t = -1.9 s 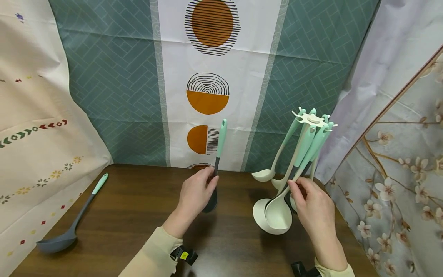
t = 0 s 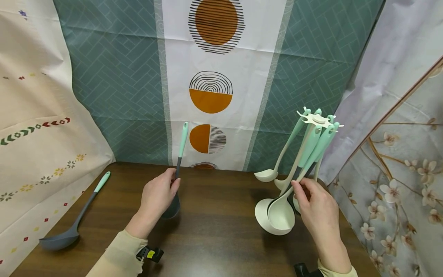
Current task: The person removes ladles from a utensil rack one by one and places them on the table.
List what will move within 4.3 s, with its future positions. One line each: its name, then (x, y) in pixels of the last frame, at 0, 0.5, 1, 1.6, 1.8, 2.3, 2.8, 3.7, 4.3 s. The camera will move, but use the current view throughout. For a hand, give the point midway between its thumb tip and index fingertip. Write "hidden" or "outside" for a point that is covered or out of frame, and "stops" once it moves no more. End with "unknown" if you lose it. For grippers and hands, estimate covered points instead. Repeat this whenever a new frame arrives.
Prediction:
grey ladle with mint handle: (178, 168) (169, 168) (157, 169) (148, 175) (146, 177) (139, 183) (132, 185) (125, 188) (122, 191)
left hand: (175, 178) (164, 177) (153, 178) (143, 185) (140, 188) (132, 193) (124, 197) (118, 201) (115, 203)

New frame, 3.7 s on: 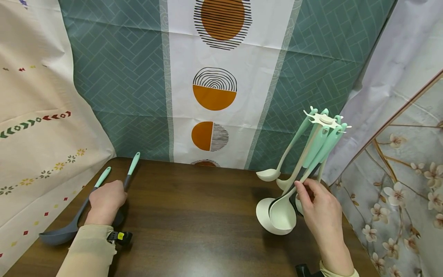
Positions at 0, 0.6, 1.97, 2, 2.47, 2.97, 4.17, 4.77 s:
grey ladle with mint handle: (126, 185) (123, 187) (112, 193) (112, 193) (109, 194) hidden (109, 202) (109, 202)
left hand: (119, 198) (116, 199) (107, 203) (106, 203) (102, 204) unknown

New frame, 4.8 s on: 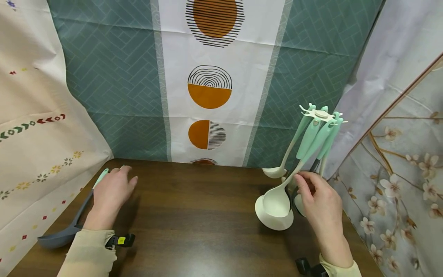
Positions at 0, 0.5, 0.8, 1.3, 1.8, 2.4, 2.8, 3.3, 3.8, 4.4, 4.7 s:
white ladle with mint handle: (321, 172) (321, 172) (321, 169) (321, 169) (320, 169) (316, 171) (317, 173) (315, 175) (314, 175) (310, 176) (310, 177)
left hand: (129, 175) (140, 173) (146, 172) (154, 173) (158, 173) (159, 173) (166, 174) (187, 180) (218, 180) (241, 180) (255, 177)
right hand: (296, 177) (314, 173) (323, 170) (321, 167) (317, 168) (312, 171) (313, 175) (310, 178) (308, 179) (304, 182) (304, 182)

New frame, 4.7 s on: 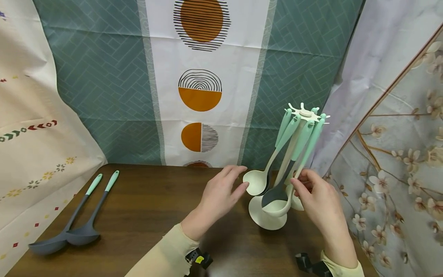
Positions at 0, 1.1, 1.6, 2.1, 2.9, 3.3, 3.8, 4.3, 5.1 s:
white ladle with mint handle: (273, 157) (273, 157) (275, 155) (274, 156) (272, 156) (271, 156) (268, 157) (267, 158) (254, 162)
left hand: (245, 177) (262, 168) (266, 167) (268, 170) (265, 171) (263, 171) (261, 171) (259, 171) (250, 175)

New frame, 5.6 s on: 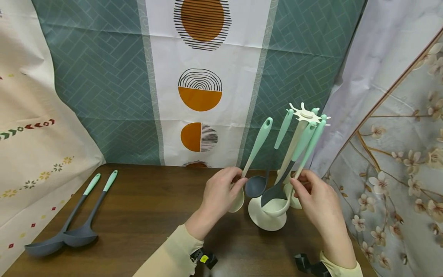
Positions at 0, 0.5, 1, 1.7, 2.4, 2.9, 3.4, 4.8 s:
white ladle with mint handle: (248, 166) (241, 171) (228, 170) (203, 170) (192, 170) (183, 171) (176, 174) (156, 185)
left hand: (244, 180) (236, 184) (224, 185) (199, 183) (187, 184) (178, 184) (172, 184) (150, 194)

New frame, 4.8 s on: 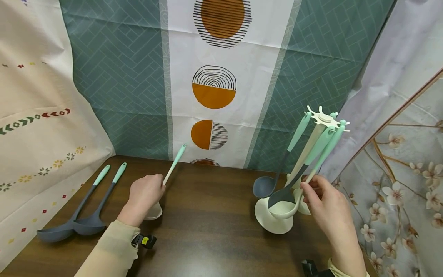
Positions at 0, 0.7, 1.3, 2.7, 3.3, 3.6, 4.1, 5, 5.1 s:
white ladle with mint handle: (165, 180) (153, 184) (139, 187) (129, 191) stops
left hand: (159, 189) (147, 193) (135, 194) (122, 200) (121, 200) (121, 200) (121, 201) (130, 181) (132, 179)

